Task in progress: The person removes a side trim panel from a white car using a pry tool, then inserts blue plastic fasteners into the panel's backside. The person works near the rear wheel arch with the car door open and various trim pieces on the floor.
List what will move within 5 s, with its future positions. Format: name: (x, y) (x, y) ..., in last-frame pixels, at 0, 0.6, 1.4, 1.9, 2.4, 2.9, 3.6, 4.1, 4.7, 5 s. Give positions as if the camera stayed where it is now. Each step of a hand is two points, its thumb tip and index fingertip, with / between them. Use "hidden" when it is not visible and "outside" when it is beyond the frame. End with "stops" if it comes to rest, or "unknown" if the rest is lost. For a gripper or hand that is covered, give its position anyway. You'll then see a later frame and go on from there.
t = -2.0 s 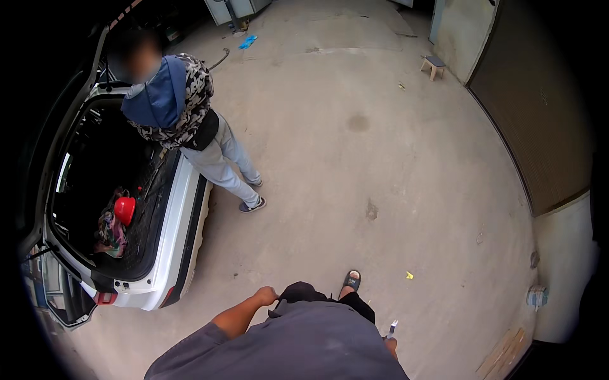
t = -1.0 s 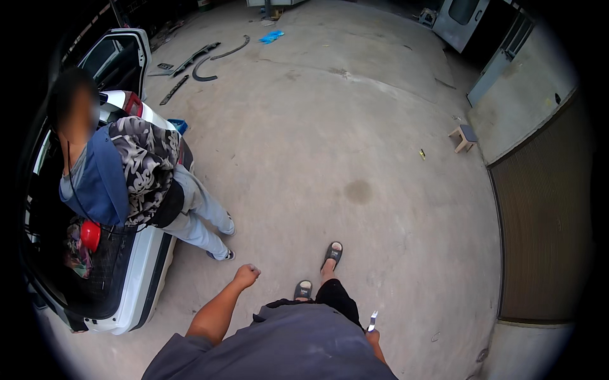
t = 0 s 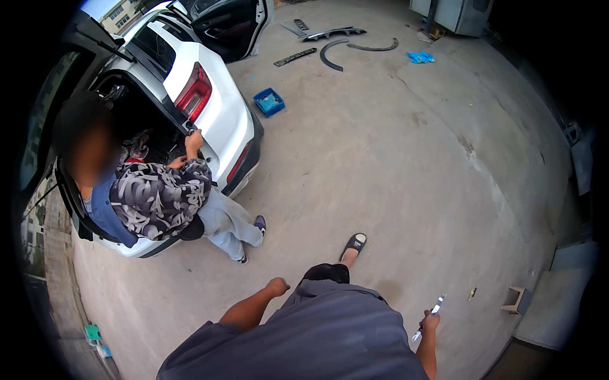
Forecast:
metal pry tool: (430, 316) (462, 276) (489, 228) (491, 217) (491, 194) (530, 166) (518, 115) (514, 106) (504, 90) (496, 82)
left hand: (288, 286)/(281, 289) (340, 206)/(335, 209) (398, 189)/(393, 191) (422, 134)/(417, 135) (475, 122)/(470, 121) (471, 111)/(465, 113) (467, 92)/(462, 94) (485, 95)/(482, 99) (482, 103)/(481, 108) (468, 90)/(467, 95)
right hand: (423, 312)/(426, 313) (422, 289)/(426, 289) (484, 227)/(485, 227) (486, 218)/(486, 222) (489, 194)/(488, 198) (527, 165)/(526, 165) (516, 116)/(517, 116) (514, 110)/(515, 110) (505, 94)/(505, 94) (498, 87)/(499, 87)

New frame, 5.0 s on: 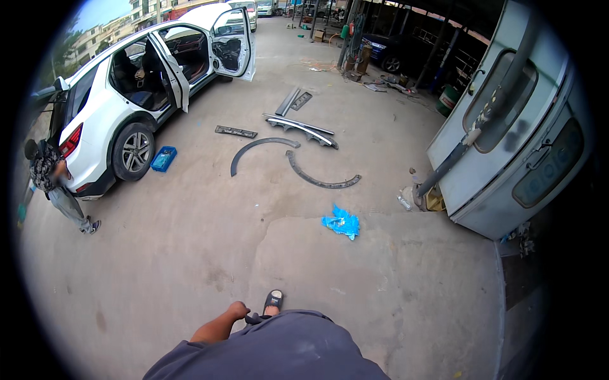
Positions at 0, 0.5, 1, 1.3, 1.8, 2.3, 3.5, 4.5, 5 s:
metal pry tool: (359, 342) (363, 309) (366, 277) (375, 243) (378, 227) (381, 212) hidden (289, 108) (274, 106)
white rear car door: (171, 74) (171, 74) (171, 74) (171, 74) (171, 74) (171, 74) (171, 74) (171, 74) (160, 70)
left hand: (250, 311)/(244, 313) (242, 294)/(236, 297) (250, 272)/(244, 277) (270, 232)/(266, 237) (253, 248)/(245, 254) (306, 171)/(302, 176) (256, 165)/(255, 170) (200, 85)/(197, 84) (178, 73)/(177, 71)
right hand: (345, 351)/(348, 352) (344, 331)/(345, 333) (359, 276)/(360, 276) (369, 241)/(370, 242) (357, 276)/(359, 277) (373, 217)/(375, 218) (331, 152)/(332, 153) (283, 107)/(284, 107) (271, 109)/(272, 109)

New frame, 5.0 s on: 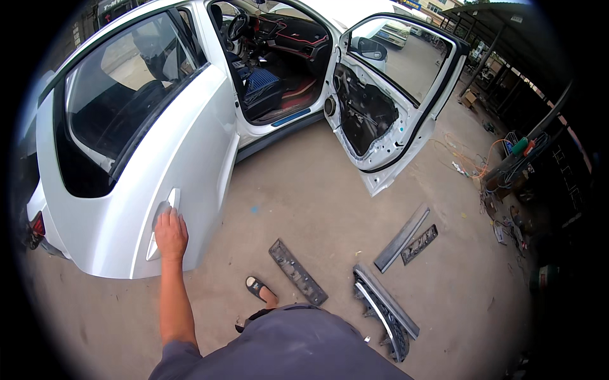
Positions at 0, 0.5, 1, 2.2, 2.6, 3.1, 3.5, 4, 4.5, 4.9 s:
metal pry tool: (366, 339) (350, 287) (324, 256) (275, 211) (250, 244) (270, 247) (280, 227) (270, 230) (271, 212) (216, 194)
white rear car door: (152, 152) (147, 138) (150, 127) (159, 128) (157, 137) (183, 158) stops
left hand: (180, 217)/(175, 209) (130, 197)/(124, 204) (117, 172)/(109, 179) (114, 160)/(105, 165) (114, 169)/(107, 166) (219, 262)/(218, 260) (206, 228)/(203, 223) (178, 195)/(181, 197) (179, 189)/(181, 194) (184, 190)/(183, 194)
right hand: (358, 344)/(359, 344) (341, 291)/(344, 295) (317, 267)/(325, 268) (268, 214)/(271, 215) (244, 249)/(251, 251) (266, 250)/(270, 251) (280, 232)/(284, 231) (268, 236)/(271, 235) (267, 214)/(270, 216) (216, 198)/(220, 197)

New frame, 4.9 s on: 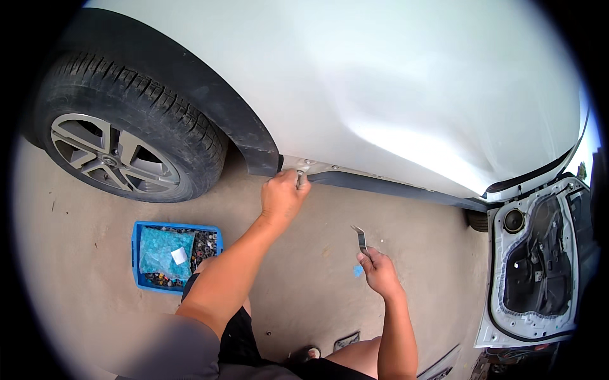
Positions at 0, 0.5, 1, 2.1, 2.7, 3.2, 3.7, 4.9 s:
metal pry tool: (364, 247) (332, 225) (307, 190) (314, 192) (316, 188) (313, 187) (305, 182) (317, 172)
left hand: (304, 177)/(294, 182) (297, 177)/(288, 183) (287, 173)/(281, 185) (284, 175)/(279, 183) (286, 172)/(281, 176) (292, 159)/(295, 157) (301, 167)/(298, 174) (307, 158)/(309, 171)
right hand: (361, 257)/(364, 257) (331, 234)/(335, 233) (317, 202)/(315, 200) (320, 202)/(319, 203) (319, 198)/(319, 201) (317, 196)/(316, 203) (306, 188)/(305, 198) (317, 180)/(317, 174)

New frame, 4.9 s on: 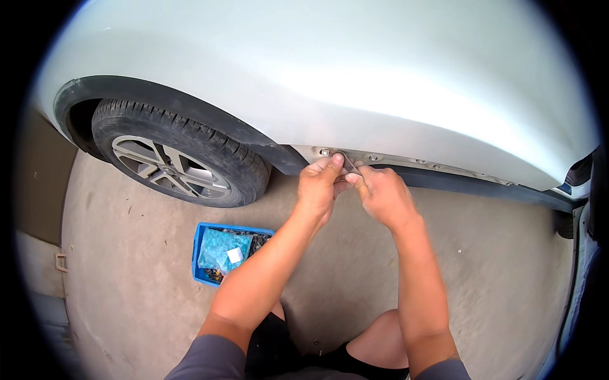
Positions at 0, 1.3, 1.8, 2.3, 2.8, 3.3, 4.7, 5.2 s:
metal pry tool: (355, 168) (361, 186) (338, 184) (340, 178) (343, 182) (354, 175) (409, 215) (364, 188)
left hand: (337, 153)/(342, 167) (337, 167)/(341, 173) (319, 161)/(327, 169) (324, 161)/(329, 168) (332, 158)/(333, 173) (344, 162)/(344, 174) (294, 225)/(289, 224) (325, 165)/(334, 175)
right hand: (352, 177)/(358, 171) (353, 193)/(364, 192) (337, 198)/(346, 197) (337, 186)/(347, 196) (336, 193)/(345, 207) (348, 181)/(356, 192) (399, 224)/(415, 234) (365, 195)/(375, 205)

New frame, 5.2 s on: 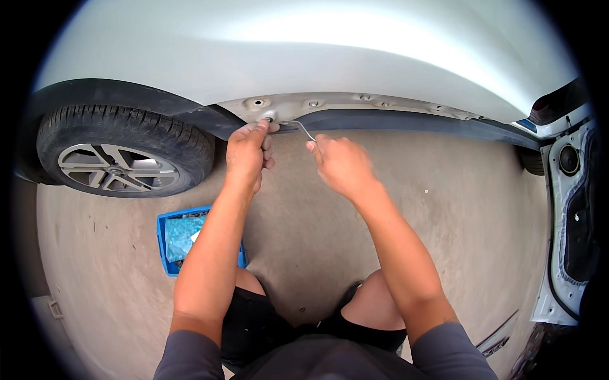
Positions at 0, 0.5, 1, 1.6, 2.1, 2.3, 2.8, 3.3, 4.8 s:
metal pry tool: (310, 138) (304, 134) (299, 134) (295, 134) (294, 128) (294, 125) (300, 121) (305, 119) (310, 138)
small white trim clip: (269, 118) (269, 118) (269, 118) (269, 118) (269, 118) (269, 118) (269, 118) (269, 118) (269, 136)
left hand: (264, 122)/(275, 131) (262, 120)/(270, 130) (260, 120)/(267, 131) (263, 125)/(271, 137) (273, 127)/(266, 144) (269, 125)/(274, 138) (279, 125)/(277, 138) (296, 122)/(299, 134) (294, 126)/(292, 137)
right hand: (312, 145)/(325, 154) (304, 140)/(318, 149) (302, 141)/(314, 149) (297, 140)/(311, 150) (302, 139)/(314, 143) (304, 133)/(314, 134) (308, 129)/(322, 127) (310, 128)/(326, 126) (315, 147)/(328, 144)

